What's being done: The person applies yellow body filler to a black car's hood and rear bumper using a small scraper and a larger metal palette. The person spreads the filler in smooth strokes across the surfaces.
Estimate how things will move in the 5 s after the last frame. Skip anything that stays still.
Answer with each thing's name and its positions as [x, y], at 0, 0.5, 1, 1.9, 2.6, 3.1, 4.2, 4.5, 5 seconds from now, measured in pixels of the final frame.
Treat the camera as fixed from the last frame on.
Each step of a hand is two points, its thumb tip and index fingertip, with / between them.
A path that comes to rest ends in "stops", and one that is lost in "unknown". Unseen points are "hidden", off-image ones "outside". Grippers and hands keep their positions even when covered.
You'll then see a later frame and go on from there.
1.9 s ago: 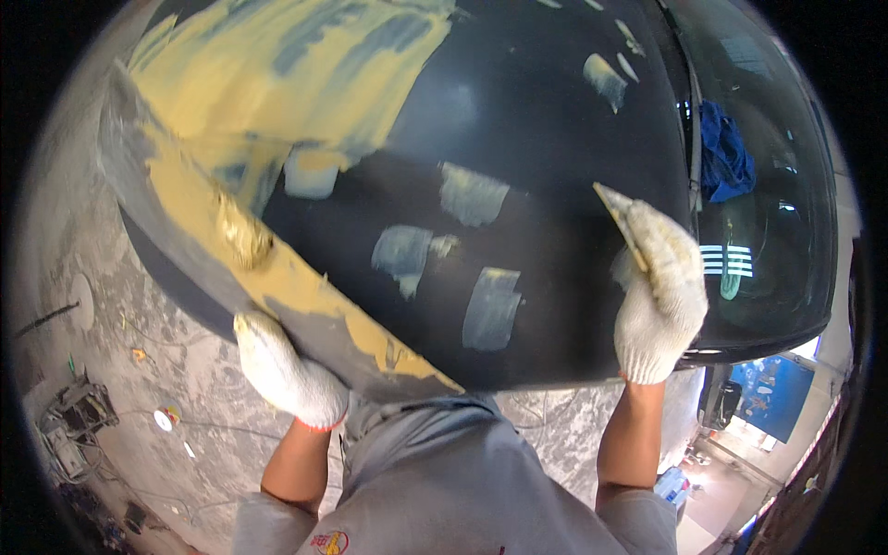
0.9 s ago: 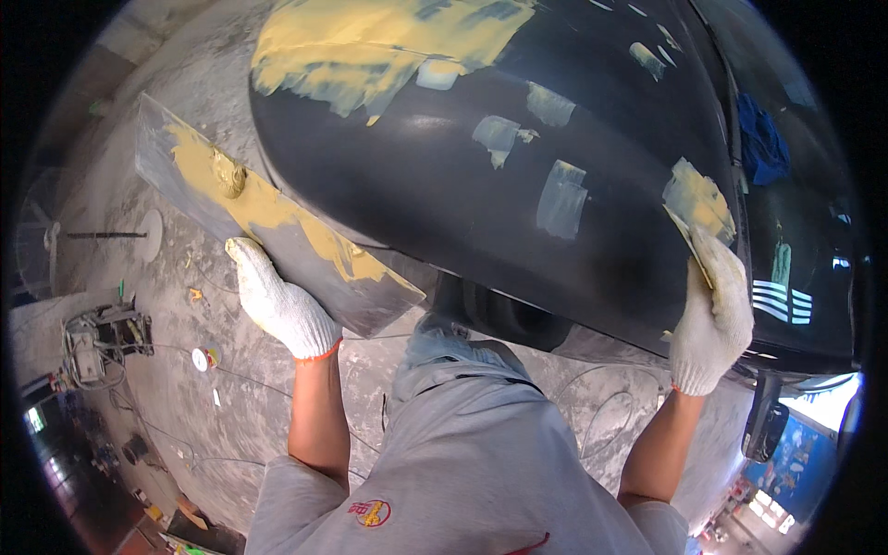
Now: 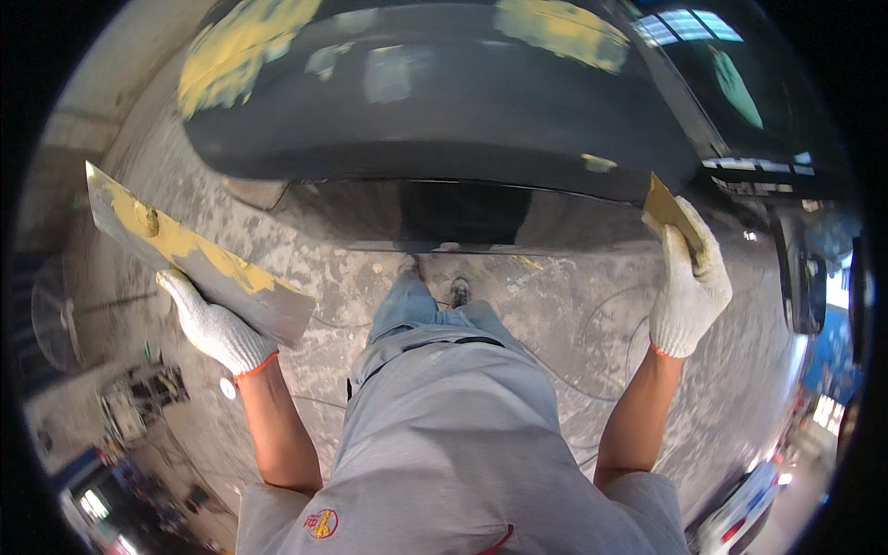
large metal palette: [191, 258] [233, 116] [449, 95] [770, 422] [786, 419] [810, 389] [833, 345] [838, 332] [840, 303]
small scraper: [667, 216] [622, 276] [660, 353] [739, 463] [788, 444] [809, 417] [821, 371] [839, 346] [839, 321]
left hand: [161, 279]/[180, 253] [203, 122]/[224, 115] [436, 126]/[442, 132] [746, 434]/[745, 427] [783, 414]/[777, 414] [808, 391]/[802, 392] [831, 351]/[828, 349] [836, 335]/[834, 334] [838, 312]/[835, 309]
right hand: [666, 230]/[675, 206] [627, 285]/[635, 272] [662, 365]/[670, 351] [742, 465]/[739, 470] [786, 443]/[790, 446] [807, 417]/[809, 416] [822, 375]/[823, 373] [836, 348]/[840, 345] [837, 324]/[840, 320]

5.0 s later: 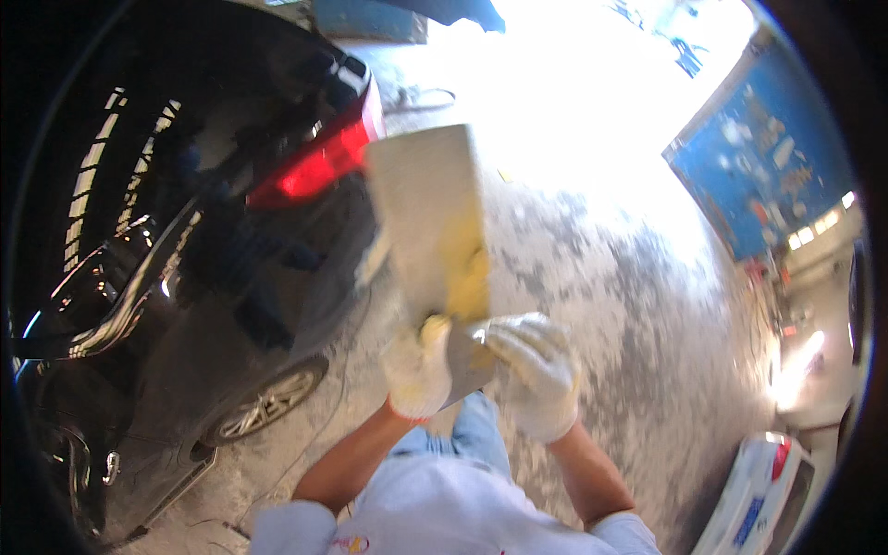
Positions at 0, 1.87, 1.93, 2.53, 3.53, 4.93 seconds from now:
large metal palette: [437, 250] [277, 295] [280, 297] [272, 292] [272, 295] [283, 289]
small scraper: [506, 333] [338, 267] [337, 265] [344, 274] [348, 277] [352, 264]
left hand: [432, 324]/[426, 319] [258, 314]/[251, 304] [260, 315]/[257, 305] [250, 314]/[245, 307] [256, 310]/[252, 303] [281, 305]/[284, 301]
right hand: [506, 360]/[496, 332] [338, 279]/[327, 278] [336, 278]/[326, 276] [343, 290]/[332, 288] [347, 294]/[336, 291] [350, 284]/[340, 280]

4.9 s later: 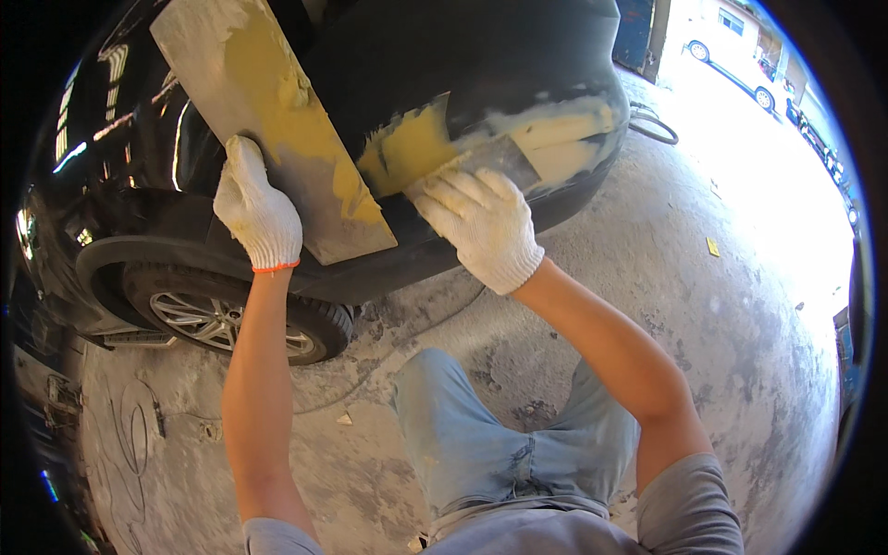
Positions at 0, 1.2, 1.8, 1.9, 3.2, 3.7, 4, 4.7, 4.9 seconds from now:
large metal palette: [271, 118] [291, 121] [281, 117] [281, 114] [266, 123] [298, 140] [444, 159] [339, 125] [279, 139]
small scraper: [475, 175] [509, 113] [529, 87] [524, 95] [575, 87] [577, 175] [592, 214] [615, 138] [601, 92]
left hand: [233, 140]/[268, 158] [251, 134]/[281, 146] [244, 136]/[276, 145] [243, 137]/[274, 146] [237, 143]/[262, 139] [266, 166]/[293, 172] [429, 209]/[439, 219] [328, 164]/[340, 175] [248, 163]/[257, 165]
right hand: [444, 218]/[426, 198] [476, 145]/[456, 125] [502, 114]/[484, 93] [498, 122]/[480, 101] [555, 113]/[538, 93] [553, 195]/[541, 172] [579, 246]/[581, 216] [600, 158]/[587, 132] [588, 104]/[570, 84]

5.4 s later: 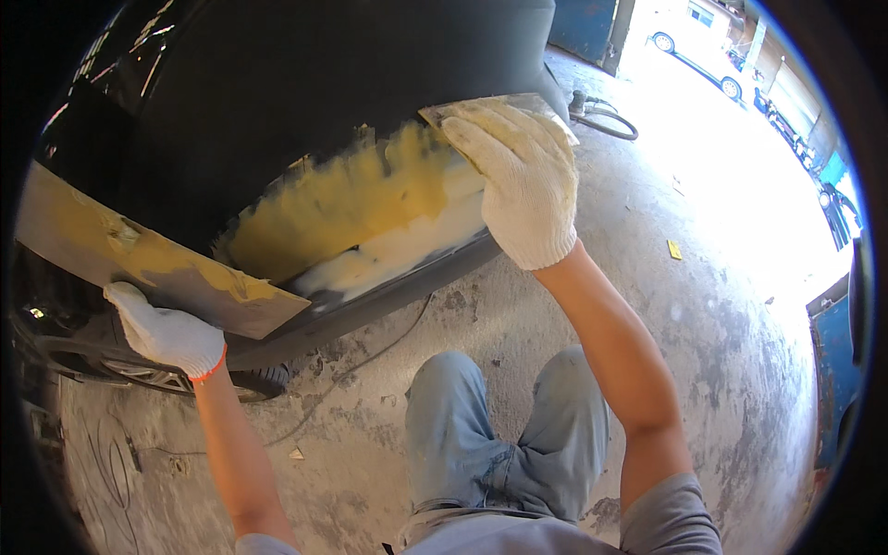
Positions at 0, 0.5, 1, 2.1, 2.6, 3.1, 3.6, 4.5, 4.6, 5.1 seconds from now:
large metal palette: [139, 261] [135, 258] [136, 247] [154, 240] [151, 239] [149, 233] [142, 244] [149, 235] [217, 199] [308, 159]
small scraper: [497, 122] [491, 204] [503, 117] [511, 180] [525, 116] [561, 131] [543, 177] [555, 173] [566, 198] [587, 157]
left hand: [110, 292]/[117, 269] [101, 279]/[113, 255] [104, 271]/[120, 245] [121, 257]/[137, 230] [121, 258]/[134, 235] [124, 255]/[132, 232] [119, 259]/[126, 238] [120, 256]/[134, 230] [179, 250]/[195, 216] [257, 177]/[265, 163]
right hand: [477, 162]/[456, 136] [462, 253]/[441, 225] [490, 151]/[471, 130] [479, 227]/[460, 205] [515, 142]/[490, 124] [543, 152]/[525, 127] [512, 209]/[501, 190] [539, 197]/[529, 180] [559, 212]/[553, 192] [578, 171]/[560, 145]

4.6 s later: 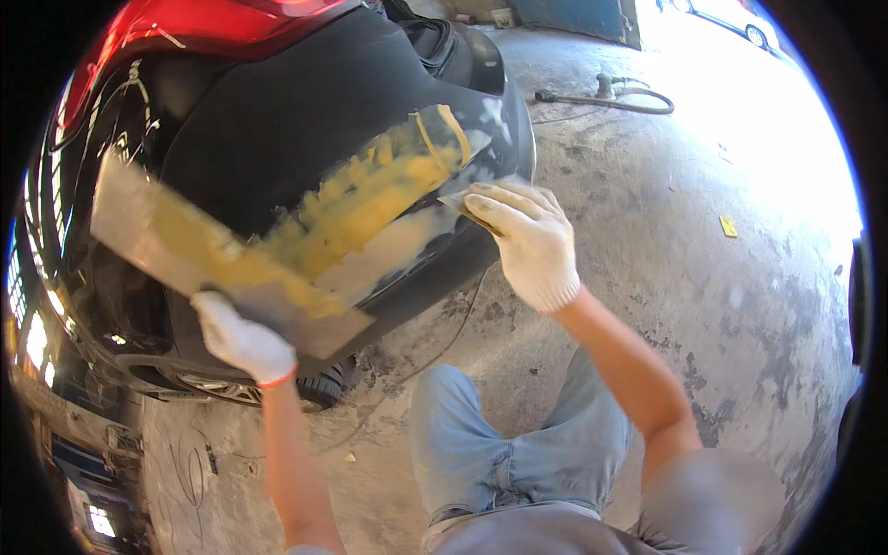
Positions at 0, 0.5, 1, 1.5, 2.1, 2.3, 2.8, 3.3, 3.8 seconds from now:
large metal palette: [222, 264] [256, 235] [220, 276] [236, 297] [241, 317] [247, 310] [251, 324] [263, 316] [290, 288]
small scraper: [483, 203] [500, 152] [478, 173] [470, 119] [476, 114] [487, 176] [491, 152] [505, 135] [501, 205]
left hand: [198, 298]/[214, 274] [218, 258]/[239, 239] [187, 306]/[206, 286] [213, 327]/[223, 308] [220, 345]/[229, 326] [222, 342]/[233, 323] [230, 348]/[241, 331] [242, 343]/[252, 325] [270, 326]/[285, 309]
right hand: [481, 218]/[464, 201] [494, 171]/[466, 153] [472, 205]/[448, 192] [483, 135]/[458, 120] [490, 131]/[467, 118] [506, 167]/[478, 154] [496, 155]/[477, 144] [506, 140]/[494, 127] [513, 205]/[504, 190]

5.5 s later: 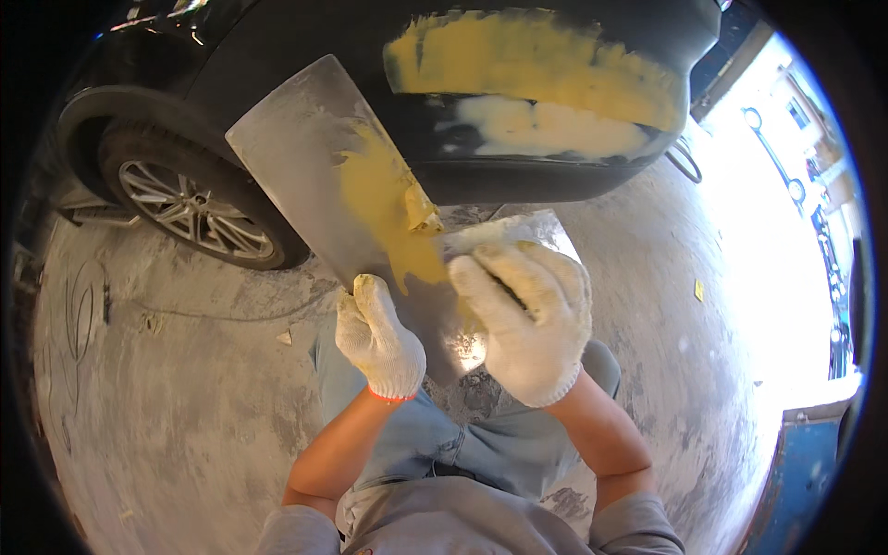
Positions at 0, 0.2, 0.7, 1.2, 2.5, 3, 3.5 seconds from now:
large metal palette: [368, 208] [356, 195] [248, 142] [254, 217] [294, 199] [303, 197] [313, 189]
small scraper: [506, 247] [468, 257] [538, 148] [457, 120] [489, 137] [465, 156] [512, 136]
left hand: [358, 281]/[379, 285] [360, 273]/[381, 280] [223, 186]/[260, 188] [254, 273]/[270, 265] [292, 256]/[303, 250] [296, 255]/[307, 253] [306, 250]/[321, 245]
right hand: [479, 300]/[463, 258] [441, 313]/[419, 266] [558, 143]/[552, 116] [425, 154]/[411, 131] [468, 163]/[449, 142] [434, 179]/[425, 161] [489, 158]/[471, 135]

